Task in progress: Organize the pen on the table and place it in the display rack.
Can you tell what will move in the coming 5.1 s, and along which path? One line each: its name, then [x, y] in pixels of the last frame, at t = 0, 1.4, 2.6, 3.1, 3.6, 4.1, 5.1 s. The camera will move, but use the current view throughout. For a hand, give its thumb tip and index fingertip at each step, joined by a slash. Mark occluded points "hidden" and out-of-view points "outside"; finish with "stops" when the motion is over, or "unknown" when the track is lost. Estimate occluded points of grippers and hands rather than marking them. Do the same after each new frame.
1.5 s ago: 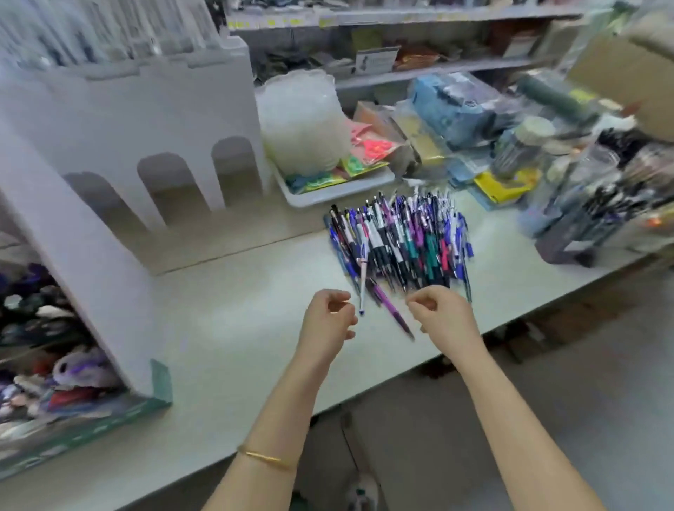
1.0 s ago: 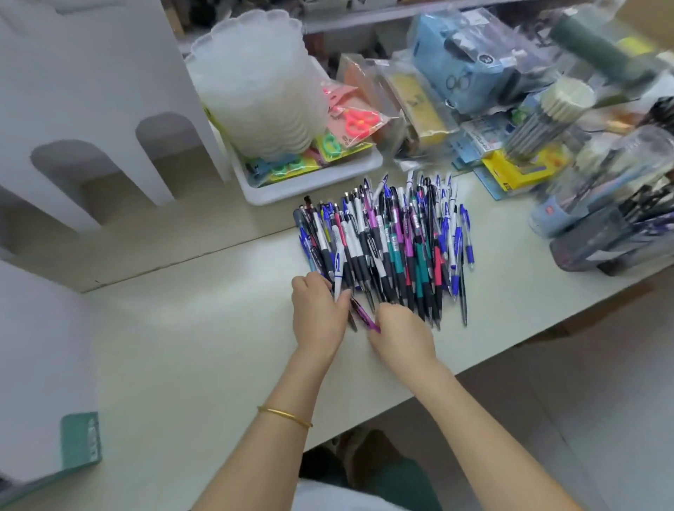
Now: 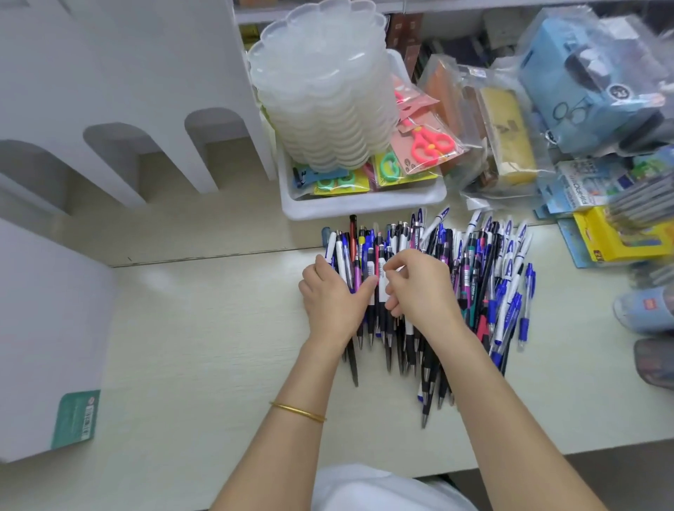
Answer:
bunch of assorted pens: [345, 276] [343, 268] [335, 286] [326, 303] [307, 297] [238, 230] [256, 282]
orange-red pen: [354, 238] [346, 232] [341, 246] [320, 258] [288, 245] [204, 165] [262, 251]
left hand: [372, 273]/[316, 254] [352, 272]/[327, 256] [349, 292]/[326, 277] [341, 297]/[317, 285] [320, 279]/[299, 270] [271, 222]/[221, 205] [284, 293]/[253, 273]
right hand: [397, 267]/[385, 268] [397, 264]/[386, 264] [397, 268]/[385, 268] [396, 272]/[383, 270] [368, 279]/[359, 284] [333, 273]/[296, 291] [255, 289]/[241, 261]

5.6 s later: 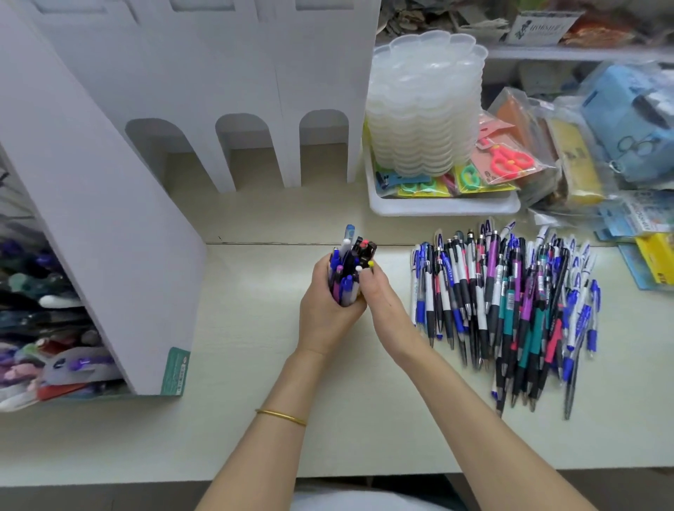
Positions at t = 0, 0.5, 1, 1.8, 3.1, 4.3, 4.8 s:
bunch of assorted pens: [350, 272] [329, 282] [276, 410] outside outside outside outside
pink-red pen with black grip: hidden [344, 260] [301, 384] outside hidden hidden hidden
blue pen with frosted barrel: hidden [311, 270] [249, 423] outside hidden outside outside
light blue pen: [349, 236] [327, 266] [289, 320] outside outside hidden hidden
left hand: [369, 290]/[349, 254] [356, 291]/[349, 269] [311, 432]/[324, 375] outside outside outside outside
right hand: [354, 270]/[344, 254] [371, 251]/[346, 245] [326, 318]/[305, 311] outside outside outside outside

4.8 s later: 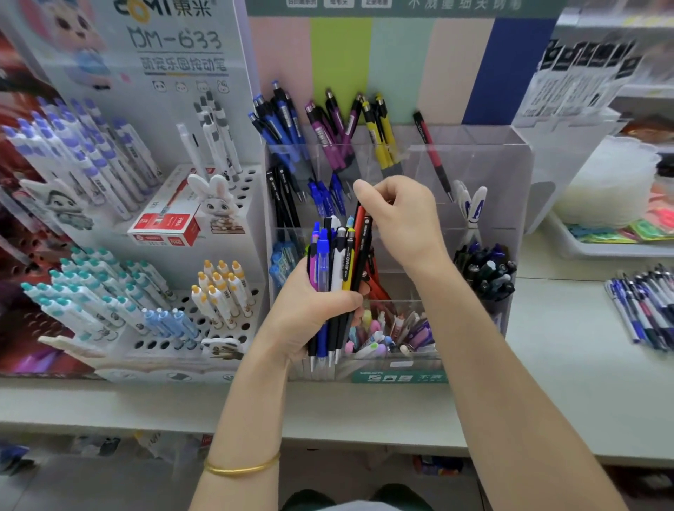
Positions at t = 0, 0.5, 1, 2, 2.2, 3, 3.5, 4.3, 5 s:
bunch of assorted pens: [335, 282] [321, 303] [331, 306] [343, 288] [341, 286] [336, 283] [316, 258] [417, 183] [398, 169]
orange-red pen: [358, 234] [371, 214] [388, 277] hidden hidden hidden hidden hidden hidden
pink-red pen with black grip: hidden hidden [353, 265] [362, 262] [360, 259] [361, 258] [353, 225] [467, 127] [459, 119]
blue pen with frosted barrel: [322, 284] [309, 308] [317, 312] [328, 298] [327, 293] [323, 288] [304, 259] hidden hidden
light blue pen: hidden hidden [342, 255] [346, 232] [345, 228] [342, 220] [377, 195] [447, 147] [412, 134]
white pen with blue clip: hidden hidden [329, 260] [333, 241] [332, 236] [331, 229] [360, 205] [417, 160] [393, 142]
purple pen with black grip: [313, 269] [301, 292] [308, 299] [318, 281] [317, 277] [313, 272] [288, 243] [402, 206] [384, 195]
left hand: [364, 300]/[356, 272] [349, 330]/[338, 301] [360, 331]/[351, 303] [372, 301]/[372, 272] [372, 297]/[369, 265] [373, 293]/[364, 269] [344, 246]/[340, 226] [421, 186]/[401, 145] [408, 186]/[400, 146]
right hand: [357, 177]/[370, 214] [400, 145]/[398, 163] [383, 248]/[388, 249] [354, 257]/[356, 245] [353, 255]/[355, 243] [357, 246]/[357, 227] [354, 204]/[350, 190] [438, 158]/[441, 128] [445, 108]/[451, 93]

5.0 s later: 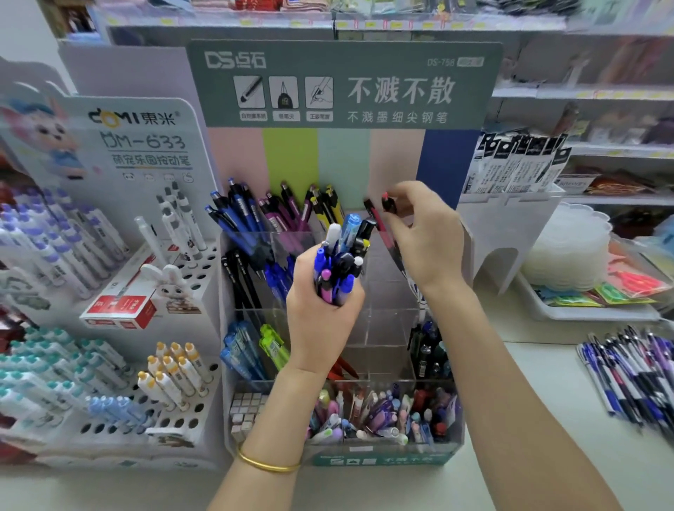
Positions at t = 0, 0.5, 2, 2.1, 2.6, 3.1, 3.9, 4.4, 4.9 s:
bunch of assorted pens: [339, 263] [312, 264] [276, 320] [275, 322] [284, 311] [279, 310] [249, 315] [219, 320] [233, 337]
pink-red pen with black grip: [393, 219] hidden [361, 233] stops
blue pen with frosted barrel: hidden [313, 266] [307, 329] [310, 322] [308, 266] [322, 258] [307, 228] [314, 254] [289, 285]
blue pen with frosted barrel: hidden hidden [246, 301] [245, 303] [267, 297] [277, 279] [272, 227] [302, 245] [277, 285]
light blue pen: [351, 232] [315, 224] hidden hidden hidden hidden hidden [214, 272] [225, 272]
white pen with blue clip: [333, 239] hidden hidden hidden hidden hidden hidden hidden [214, 282]
purple pen with black grip: [325, 288] [299, 272] [262, 316] [260, 318] [290, 322] [284, 324] [255, 328] [213, 327] [214, 333]
left hand: [352, 275]/[336, 246] [351, 277]/[329, 257] [294, 294]/[313, 292] [297, 295]/[312, 292] [303, 333]/[283, 299] [289, 339]/[279, 303] [269, 343]/[254, 313] [248, 324]/[228, 310] [262, 339]/[259, 314]
right hand: [385, 204]/[391, 191] [331, 234]/[333, 223] [291, 279]/[295, 272] [297, 271]/[299, 265] [251, 275]/[262, 266] [271, 248]/[281, 253] [286, 178]/[287, 197] [298, 215]/[313, 250] [282, 279]/[293, 265]

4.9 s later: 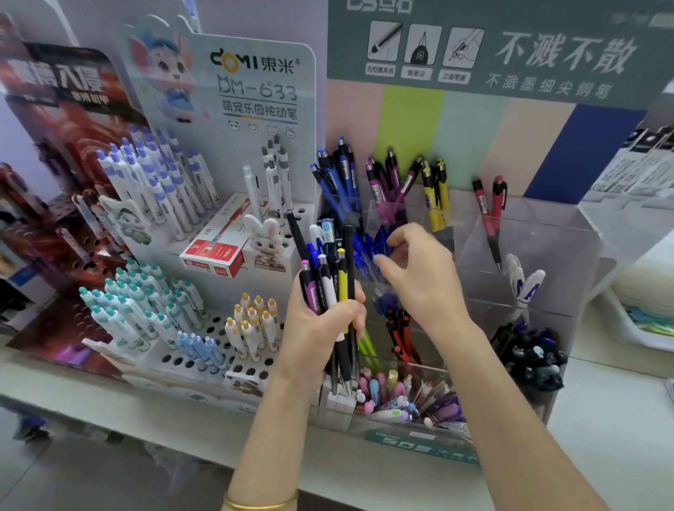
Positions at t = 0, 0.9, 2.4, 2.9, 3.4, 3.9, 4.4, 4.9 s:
bunch of assorted pens: [329, 300] [373, 316] [303, 333] [372, 331] [327, 306] [300, 307] [315, 312] [331, 324]
light blue pen: [329, 234] [392, 242] hidden hidden hidden hidden hidden hidden
pair of black pens: [349, 274] [398, 298] [325, 305] [407, 302] [461, 231] [327, 246] hidden hidden
pair of black pens: hidden hidden [278, 273] [359, 265] [302, 242] [277, 247] [302, 245] [337, 284]
white pen with blue clip: [317, 242] [378, 257] [297, 274] [379, 272] [320, 253] [298, 256] hidden hidden
purple pen with black grip: [311, 293] [354, 302] [285, 333] [353, 315] [307, 289] [283, 303] [301, 300] [318, 297]
left hand: [363, 308]/[352, 282] [407, 334]/[403, 307] [337, 339]/[324, 312] [396, 334]/[403, 311] [354, 293]/[360, 283] [332, 306]/[324, 290] [347, 305]/[340, 287] [360, 304]/[363, 284]
right hand: [376, 250]/[388, 237] [386, 240]/[389, 245] [320, 270]/[319, 287] [392, 278]/[398, 296] [491, 193]/[489, 211] [316, 230]/[339, 232] [318, 256]/[309, 236] [328, 255]/[330, 247]

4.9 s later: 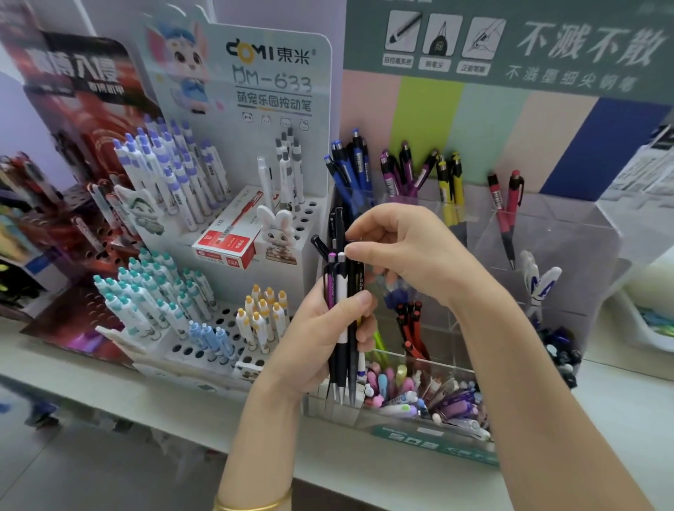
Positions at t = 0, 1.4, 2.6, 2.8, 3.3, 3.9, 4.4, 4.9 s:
bunch of assorted pens: [343, 316] [297, 309] [369, 317] [384, 317] [385, 313] [375, 296] [350, 296] [352, 304]
pair of black pens: [351, 276] [392, 207] [333, 244] stops
clear pen with blue clip: hidden [293, 255] [381, 290] [398, 291] [405, 294] [439, 230] [423, 237] [397, 241]
white pen with blue clip: hidden [306, 260] [395, 310] [407, 319] [430, 299] [397, 274] [362, 265] [371, 274]
purple pen with black grip: [331, 289] [282, 289] [355, 321] [371, 321] [371, 317] [361, 299] [339, 279] [337, 274]
left hand: [373, 296]/[376, 277] [341, 294]/[323, 277] [394, 342]/[400, 319] [416, 341]/[421, 303] [409, 315]/[414, 292] [401, 310]/[398, 292] [382, 297]/[383, 259] [376, 291]/[389, 261]
right hand: [342, 247]/[343, 238] [424, 150]/[420, 154] [400, 285]/[381, 288] [405, 297]/[386, 298] [416, 303]/[397, 287] [482, 201]/[479, 176] [443, 210]/[438, 184] [395, 236]/[400, 220]

